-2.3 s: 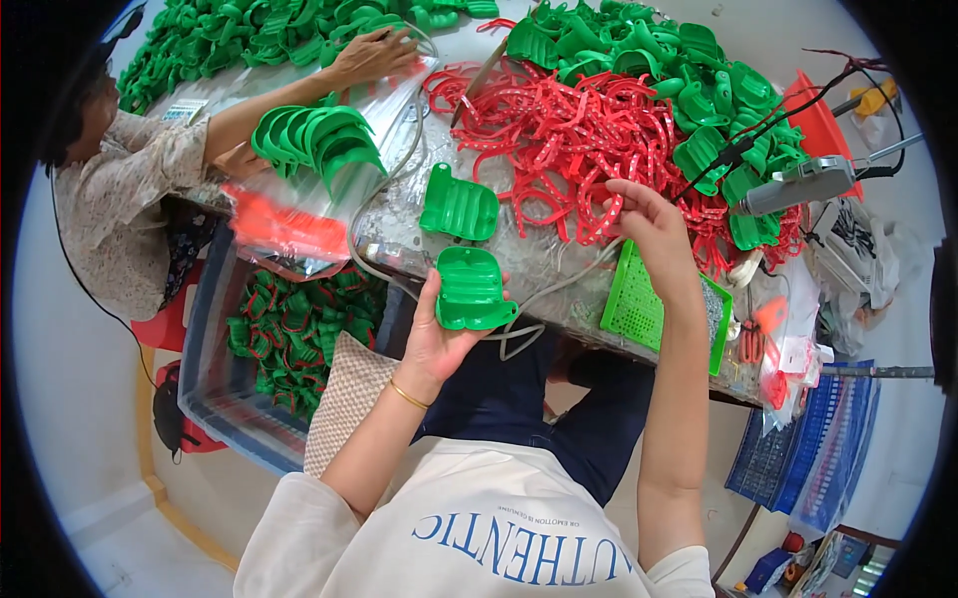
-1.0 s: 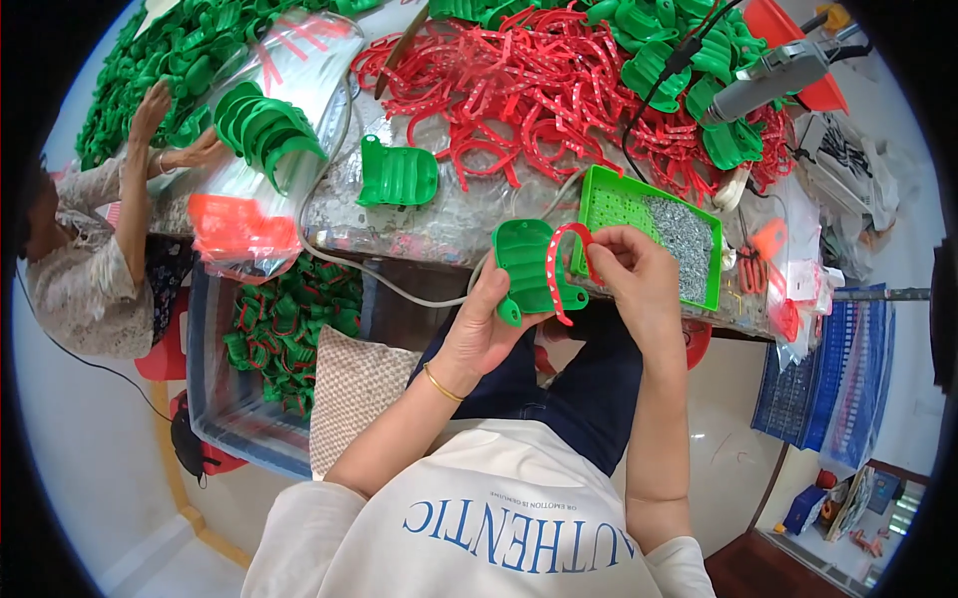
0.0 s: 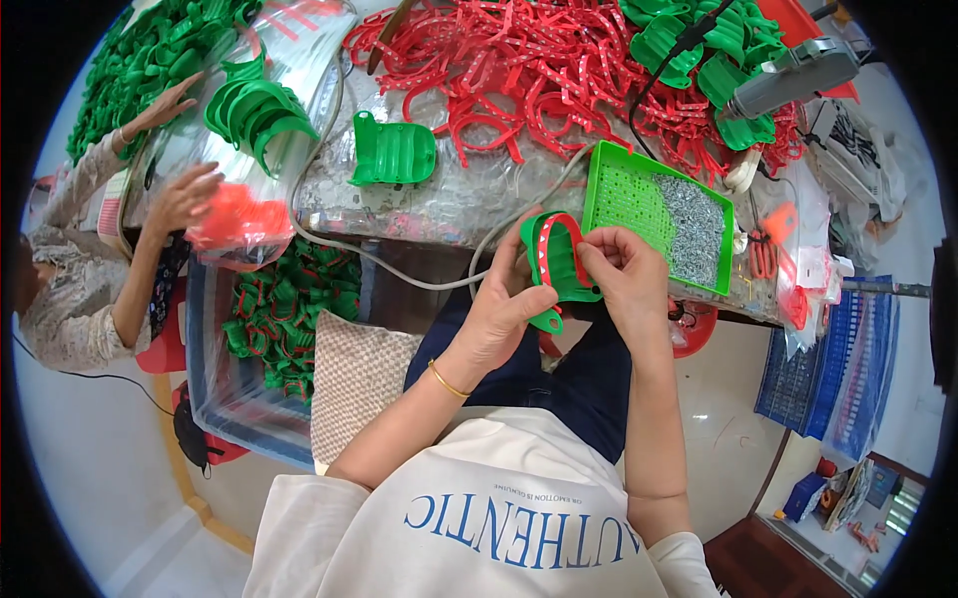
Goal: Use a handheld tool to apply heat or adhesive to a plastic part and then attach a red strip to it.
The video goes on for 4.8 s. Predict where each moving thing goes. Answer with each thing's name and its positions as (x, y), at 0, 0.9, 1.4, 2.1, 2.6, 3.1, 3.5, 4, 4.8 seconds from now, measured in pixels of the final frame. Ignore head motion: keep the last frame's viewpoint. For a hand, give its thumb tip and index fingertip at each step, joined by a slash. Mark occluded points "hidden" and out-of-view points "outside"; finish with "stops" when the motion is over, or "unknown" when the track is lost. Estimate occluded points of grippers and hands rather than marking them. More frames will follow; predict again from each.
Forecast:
green plastic shell: (557, 269) (556, 291) (552, 289) (565, 297) (570, 300) (557, 292) stops
red curved strip: (551, 236) (557, 246) (555, 243) (571, 252) (571, 254) (562, 251) stops
gray electric screwdriver: (793, 78) (793, 78) (793, 78) (808, 117) (825, 149) (768, 177) (720, 184) (705, 185) (729, 199)
left hand: (556, 292)/(534, 213) (523, 280)/(570, 260) (522, 278)/(580, 271) (533, 277)/(588, 272) (542, 281)/(589, 276) (525, 273)/(580, 275) stops
right hand: (583, 246)/(584, 245) (592, 278)/(602, 275) (834, 186)/(870, 199) (796, 125)/(756, 79) (777, 136)/(767, 110) (712, 153)/(724, 143) (663, 167)/(672, 160) (652, 167)/(661, 161) (669, 174)/(679, 161)

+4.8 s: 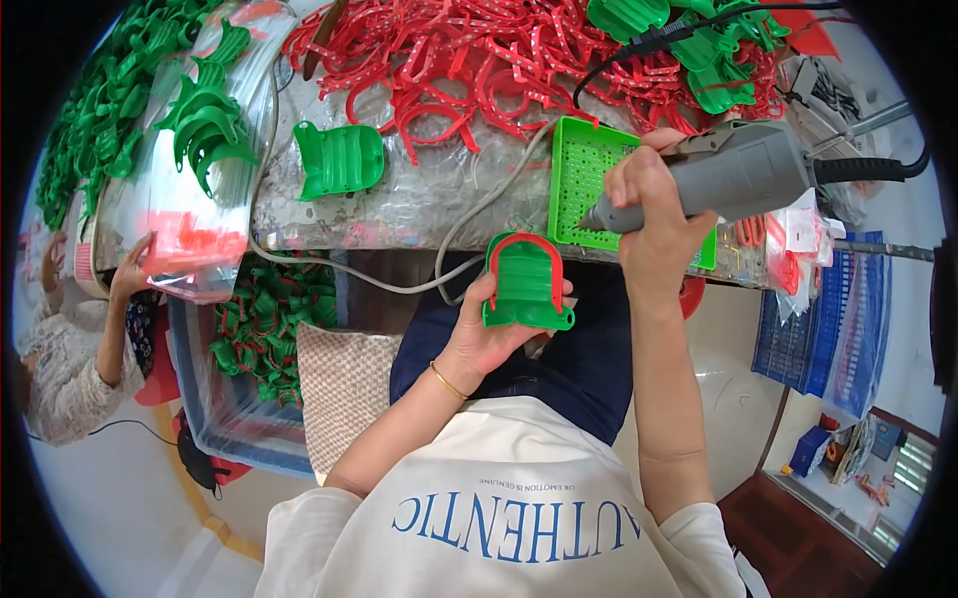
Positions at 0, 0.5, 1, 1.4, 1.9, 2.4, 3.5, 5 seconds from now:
gray electric screwdriver: (711, 179) (656, 173) (646, 183) (654, 179) (711, 155) (699, 160) (712, 247) (710, 156)
right hand: (640, 153)/(651, 137) (573, 161)/(585, 147) (568, 168)/(577, 158) (569, 168)/(582, 153) (648, 135)/(658, 127) (639, 143)/(648, 136) (626, 230)/(632, 206) (646, 136)/(657, 127)

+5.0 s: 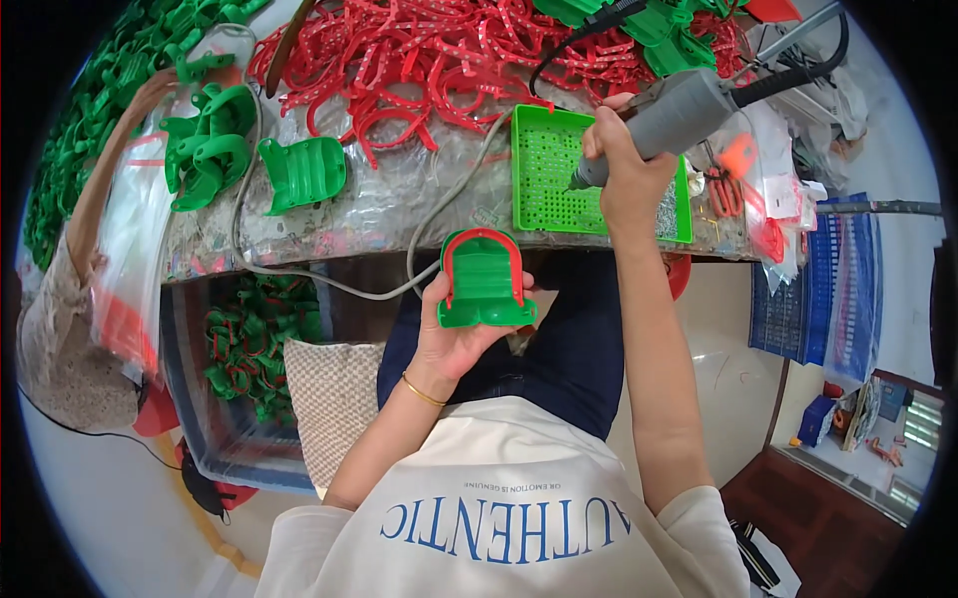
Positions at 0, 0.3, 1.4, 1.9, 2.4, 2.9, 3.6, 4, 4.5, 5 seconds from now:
green plastic shell: (484, 280) (481, 279) (502, 283) (496, 294) (497, 288) (495, 290) (375, 305) (266, 352) hidden hidden
red curved strip: (482, 236) (481, 235) (492, 234) (479, 245) (479, 242) (481, 239) (361, 261) (254, 331) hidden hidden
gray electric screwdriver: (665, 123) (641, 122) (623, 193) (592, 236) (588, 225) (572, 259) (757, 74) (768, 72) (769, 57) outside
green plastic shell: (304, 172) (304, 172) (304, 172) (304, 172) (304, 172) (304, 172) (304, 172) (304, 172) (304, 172) (405, 183)
left hand: (440, 265)/(505, 255) (435, 265)/(503, 254) (453, 266)/(523, 253) (456, 266)/(517, 249) (459, 262)/(518, 248) (457, 261)/(512, 250) (327, 319)/(395, 269) (235, 358)/(258, 332) (298, 231)/(276, 209) (363, 258)/(354, 247)
right hand: (597, 113)/(608, 102) (580, 116)/(589, 107) (543, 173)/(549, 137) (498, 227)/(506, 199) (499, 219)/(505, 194) (498, 240)/(503, 210) (720, 43)/(714, 29) (742, 72)/(735, 60) (741, 88)/(746, 69) (461, 205)/(460, 161)

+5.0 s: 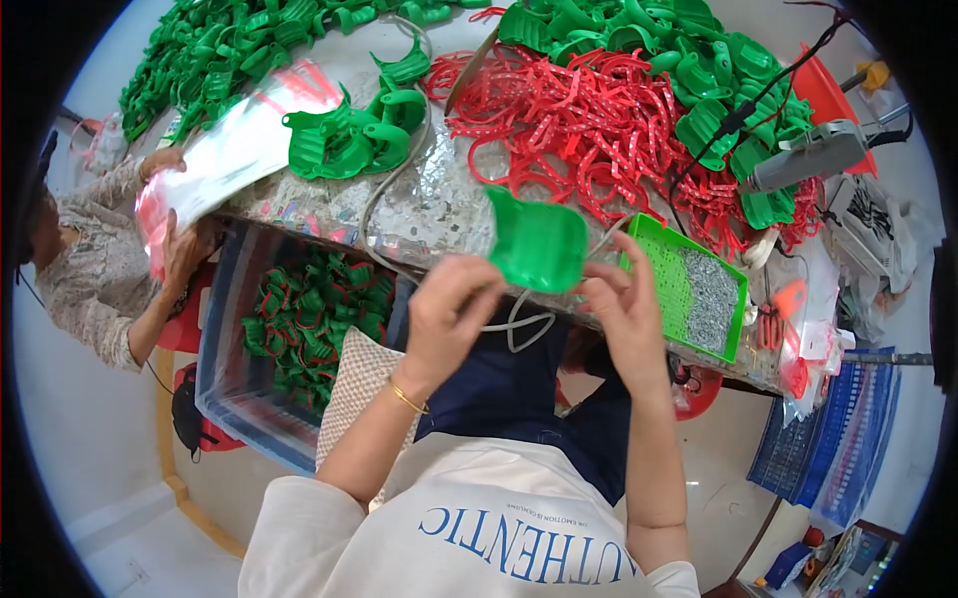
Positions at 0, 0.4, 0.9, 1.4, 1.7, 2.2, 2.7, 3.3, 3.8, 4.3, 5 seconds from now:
green plastic shell: (536, 242) (589, 296) (563, 314) (581, 294) (536, 342) (510, 322) (496, 295) (500, 275) (494, 281) (548, 315) (570, 325)
red curved strip: hidden hidden hidden hidden hidden (542, 205) (561, 211) (596, 209) (611, 200) (552, 272) (586, 292)
stack of green plastic shells: (356, 132) (360, 129) (425, 113) (407, 129) stops
left hand: (493, 290)/(494, 278) (331, 143)/(304, 126) (403, 126)/(395, 115) (365, 202)/(371, 187) (499, 297)/(559, 312) (471, 300)/(535, 301) (457, 278)/(511, 271) (461, 258)/(512, 250) (452, 256)/(499, 252) (506, 286)/(568, 292) (549, 335)/(567, 284)
right hand: (591, 281)/(598, 246) (610, 290)/(618, 266) (579, 301)/(587, 283) (609, 278)/(611, 257) (543, 310)/(549, 283) (546, 211)/(552, 194) (572, 203)/(576, 197) (594, 221)/(602, 212) (622, 184)/(617, 174) (581, 267)/(589, 237) (607, 319)/(606, 311)

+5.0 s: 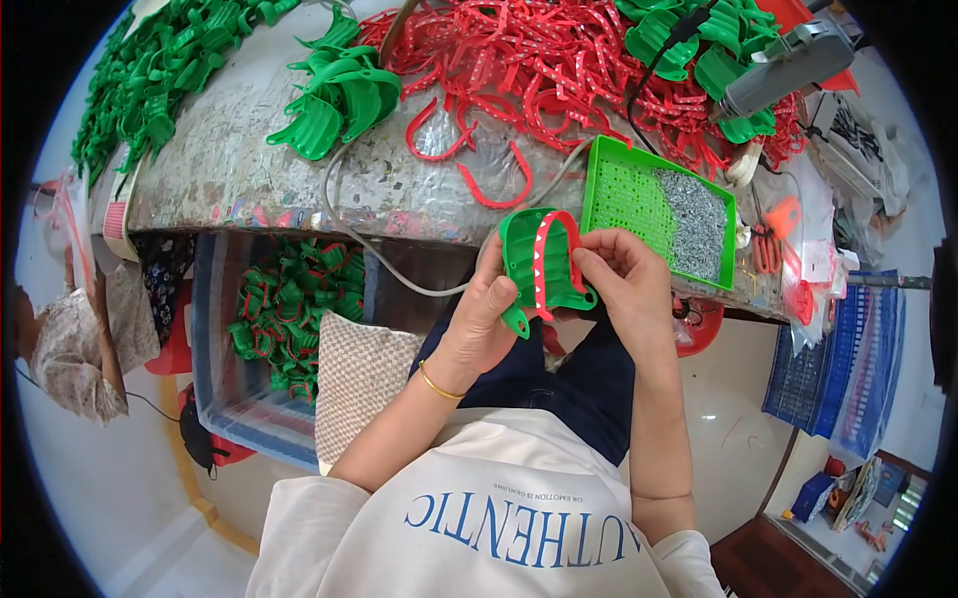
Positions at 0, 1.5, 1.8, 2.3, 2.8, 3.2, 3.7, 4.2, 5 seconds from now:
gray electric screwdriver: (789, 70) (789, 70) (789, 70) (789, 70) (789, 70) (789, 70) (785, 60) (892, 138) (735, 210)
green plastic shell: (542, 266) (549, 285) (559, 289) (537, 292) (537, 297) (537, 297) (599, 315) (612, 327) (601, 315)
red curved strip: (551, 227) (549, 237) (556, 245) (543, 242) (541, 249) (544, 253) (610, 271) (623, 284) (609, 273)
left hand: (506, 279)/(528, 221) (518, 290)/(543, 246) (537, 303)/(544, 238) (491, 263)/(560, 262) (490, 270)/(554, 262) (499, 278)/(556, 266) (570, 286)/(622, 291) (588, 297)/(634, 309) (574, 285)/(621, 298)
right hand: (580, 254)/(578, 245) (586, 277)/(591, 275) (588, 280)/(593, 277) (577, 292)/(587, 251) (574, 298)/(577, 255) (641, 265)/(659, 233) (771, 79)/(764, 50) (827, 272)/(775, 165) (678, 196)/(688, 188)

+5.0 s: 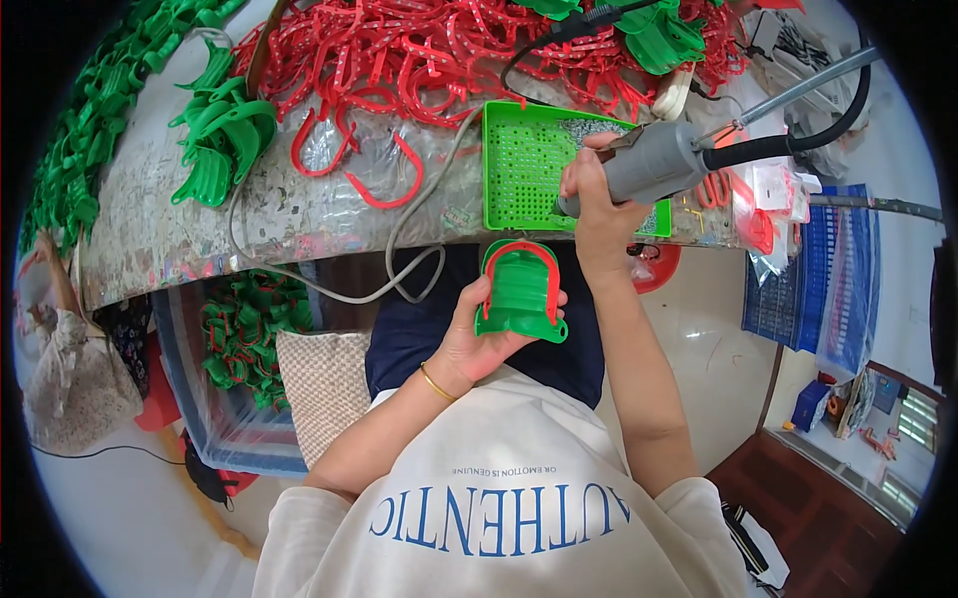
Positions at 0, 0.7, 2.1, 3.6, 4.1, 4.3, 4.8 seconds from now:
gray electric screwdriver: (641, 167) (636, 171) (624, 189) (650, 169) (646, 171) (644, 169) (660, 191)
right hand: (581, 153)/(592, 141) (575, 156)/(591, 147) (576, 169)/(574, 151) (593, 148)/(601, 138) (587, 149)/(599, 142) (588, 149)/(599, 142) (621, 151)/(630, 131)

